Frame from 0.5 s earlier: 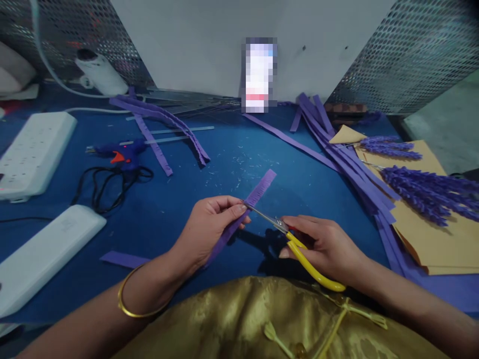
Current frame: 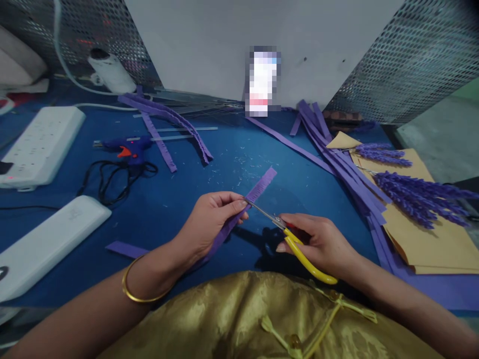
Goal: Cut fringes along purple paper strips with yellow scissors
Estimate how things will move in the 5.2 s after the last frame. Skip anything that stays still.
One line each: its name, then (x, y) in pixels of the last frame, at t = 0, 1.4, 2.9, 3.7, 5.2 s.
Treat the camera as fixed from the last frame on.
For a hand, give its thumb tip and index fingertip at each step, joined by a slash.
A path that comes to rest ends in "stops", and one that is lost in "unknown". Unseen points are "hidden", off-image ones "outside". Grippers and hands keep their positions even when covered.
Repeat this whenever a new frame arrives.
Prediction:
right hand: (274, 245)/(274, 230) (276, 245)/(274, 226) (278, 247)/(279, 241) (276, 244)/(275, 229) (276, 245)/(273, 225)

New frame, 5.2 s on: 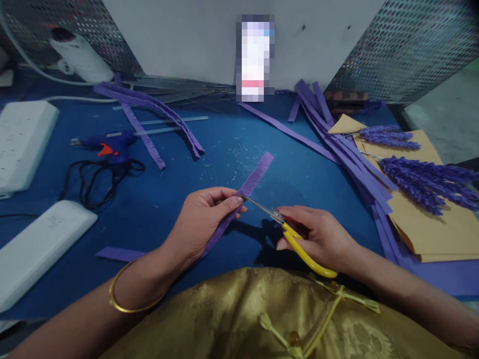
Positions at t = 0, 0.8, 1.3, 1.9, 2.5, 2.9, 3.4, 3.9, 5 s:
yellow-handled scissors: (291, 232) (291, 232) (303, 205) (299, 179) stops
fringed purple paper strip: (245, 192) (244, 193) (251, 150) (245, 117) (244, 121) (244, 122) stops
left hand: (248, 198)/(245, 199) (245, 198)/(242, 203) (253, 157)/(250, 158) (250, 127)/(245, 136) (246, 125)/(245, 135) (245, 129)/(246, 136) (246, 130)/(245, 137) (248, 133)/(245, 138) (250, 131)/(247, 136)
right hand: (274, 244)/(271, 221) (274, 245)/(273, 226) (279, 217)/(280, 200) (277, 192)/(284, 192) (273, 194)/(271, 176) (274, 194)/(274, 180) (275, 192)/(276, 182) (275, 194)/(278, 185) (276, 193)/(274, 178)

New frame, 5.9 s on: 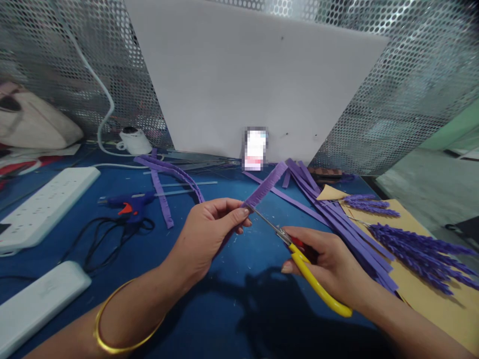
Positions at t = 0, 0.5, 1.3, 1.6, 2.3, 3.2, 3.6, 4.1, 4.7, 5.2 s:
right hand: (279, 265)/(277, 248) (277, 263)/(276, 248) (277, 265)/(283, 258) (277, 265)/(279, 254) (278, 263)/(276, 248) (276, 262)/(274, 241) (276, 261)/(273, 237) (277, 262)/(274, 242) (277, 263)/(274, 243) (276, 263)/(280, 257)

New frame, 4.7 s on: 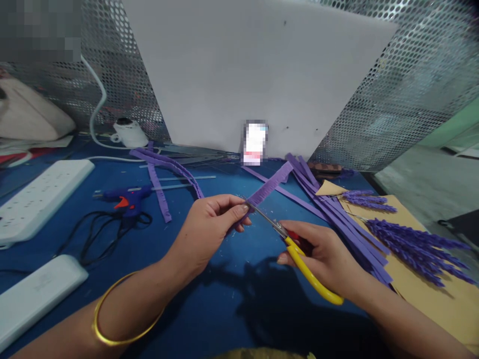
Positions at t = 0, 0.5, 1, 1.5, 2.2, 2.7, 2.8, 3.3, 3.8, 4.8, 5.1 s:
right hand: (275, 257)/(272, 238) (275, 257)/(278, 251) (273, 258)/(271, 230) (272, 258)/(271, 231) (274, 259)/(272, 232) (273, 258)/(272, 231) (273, 258)/(271, 232) (274, 256)/(273, 240) (276, 259)/(286, 256) (275, 258)/(274, 242) (274, 256)/(273, 241)

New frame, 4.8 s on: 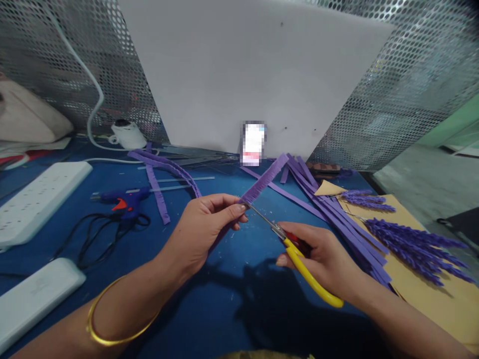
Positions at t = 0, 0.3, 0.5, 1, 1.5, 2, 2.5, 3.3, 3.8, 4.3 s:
right hand: (273, 259)/(272, 242) (273, 257)/(272, 241) (271, 258)/(269, 234) (272, 256)/(272, 245) (271, 258)/(270, 245) (274, 256)/(277, 253) (271, 258)/(270, 232) (272, 257)/(273, 244) stops

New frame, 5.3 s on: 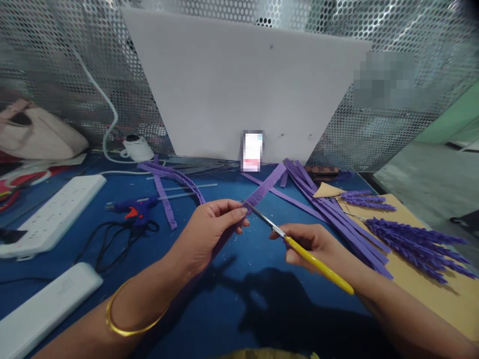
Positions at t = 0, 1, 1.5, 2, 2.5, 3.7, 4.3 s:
right hand: (280, 259)/(283, 255) (274, 270)/(272, 241) (273, 269)/(271, 243) (273, 261)/(275, 248) (273, 263)/(272, 243) (277, 261)/(282, 259) (277, 263)/(284, 260)

